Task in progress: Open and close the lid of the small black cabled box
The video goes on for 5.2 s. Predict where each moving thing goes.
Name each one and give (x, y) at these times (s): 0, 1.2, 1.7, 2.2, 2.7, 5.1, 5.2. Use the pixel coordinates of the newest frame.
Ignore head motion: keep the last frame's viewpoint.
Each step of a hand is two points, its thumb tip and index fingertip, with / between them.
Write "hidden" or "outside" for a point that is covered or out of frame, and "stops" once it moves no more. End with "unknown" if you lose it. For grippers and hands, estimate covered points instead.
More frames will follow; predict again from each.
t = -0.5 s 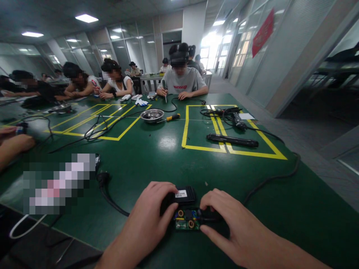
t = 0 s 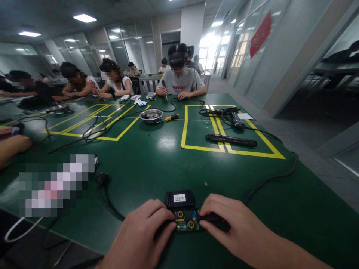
black box lid with white label: (179, 199) (185, 220) (185, 219) (180, 198) (180, 198) (187, 209) (183, 198)
left hand: (171, 222)/(177, 227) (175, 229)/(193, 218) (177, 229)/(192, 219) (168, 204)/(179, 200) (168, 219)/(178, 221) (174, 217)/(183, 204) (171, 207)/(178, 198)
right hand: (205, 220)/(200, 220) (202, 231)/(193, 215) (201, 230)/(192, 217) (205, 221)/(200, 222) (207, 218)/(202, 221) unknown

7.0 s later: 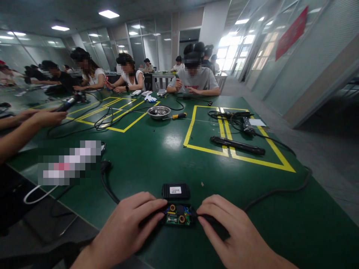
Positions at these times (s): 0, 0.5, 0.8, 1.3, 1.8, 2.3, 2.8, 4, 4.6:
black box lid with white label: (176, 191) (176, 191) (176, 191) (177, 187) (179, 211) (180, 212) (180, 213) (179, 213) (175, 189)
left hand: (161, 208)/(171, 207) (157, 211)/(165, 217) (159, 210)/(165, 218) (170, 193)/(182, 188) (171, 214)/(187, 207) (170, 220)/(189, 213) (171, 219)/(190, 211) (169, 218)/(182, 202) (159, 207)/(166, 210)
right hand: (205, 214)/(196, 221) (203, 215)/(194, 220) (203, 215)/(195, 223) (200, 214)/(194, 222) (203, 214)/(195, 212) (203, 222)/(190, 206) (198, 222)/(187, 208) (199, 223)/(187, 202) (196, 224)/(188, 216)

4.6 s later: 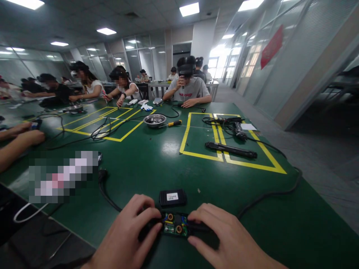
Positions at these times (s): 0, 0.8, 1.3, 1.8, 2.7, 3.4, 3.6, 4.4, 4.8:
black box lid with white label: (173, 197) (173, 197) (173, 197) (171, 194) (177, 223) (173, 199) (173, 200) (174, 200) (174, 205)
left hand: (157, 217)/(164, 220) (160, 222)/(168, 225) (156, 221)/(165, 230) (164, 201)/(177, 194) (166, 233)/(189, 220) (162, 205)/(172, 206) (160, 224)/(169, 225) (164, 207)/(178, 203) (166, 213)/(177, 201)
right hand: (195, 234)/(187, 226) (193, 230)/(183, 222) (196, 223)/(190, 229) (197, 224)/(192, 230) (194, 237)/(183, 219) (197, 228)/(189, 229) (196, 229)/(187, 227) (198, 223)/(194, 232) (202, 238)/(190, 210)

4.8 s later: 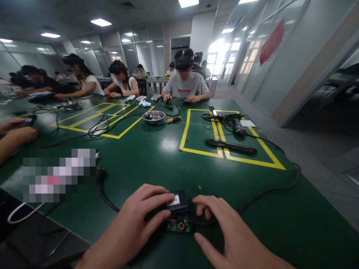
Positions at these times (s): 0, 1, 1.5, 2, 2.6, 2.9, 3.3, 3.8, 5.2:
black box lid with white label: (174, 202) (174, 201) (176, 198) (176, 198) (173, 195) (177, 222) (178, 222) (178, 221) (174, 196)
left hand: (166, 210)/(177, 198) (167, 211)/(178, 203) (160, 214)/(168, 217) (159, 218)/(169, 223) (167, 200)/(175, 190) (170, 230)/(184, 217) (170, 233)/(184, 218) (171, 234)/(180, 220) (159, 222)/(165, 227)
right hand: (203, 233)/(190, 206) (197, 229)/(189, 208) (197, 223)/(192, 225) (199, 221)/(194, 227) (203, 221)/(198, 227) (202, 236)/(189, 208) (194, 232)/(185, 217) (194, 233)/(186, 219) (197, 224)/(192, 227)

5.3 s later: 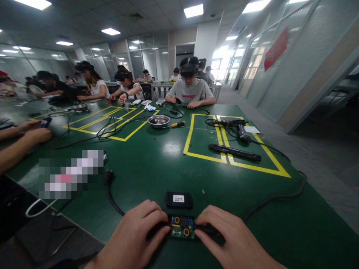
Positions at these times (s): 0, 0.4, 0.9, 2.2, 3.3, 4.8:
black box lid with white label: (178, 200) (178, 200) (179, 200) (173, 196) (175, 198) (179, 228)
black cabled box with circuit board: (182, 227) (183, 227) (184, 228) (181, 226) (181, 227) (179, 234)
left hand: (164, 225)/(170, 230) (165, 224)/(172, 227) (170, 213)/(180, 216) (169, 207)/(180, 197) (159, 220)/(167, 228) (170, 235)/(187, 227)
right hand: (200, 229)/(195, 231) (201, 226)/(196, 231) (203, 223)/(200, 233) (199, 238)/(194, 219) (201, 227)/(198, 235) (193, 246)/(186, 224)

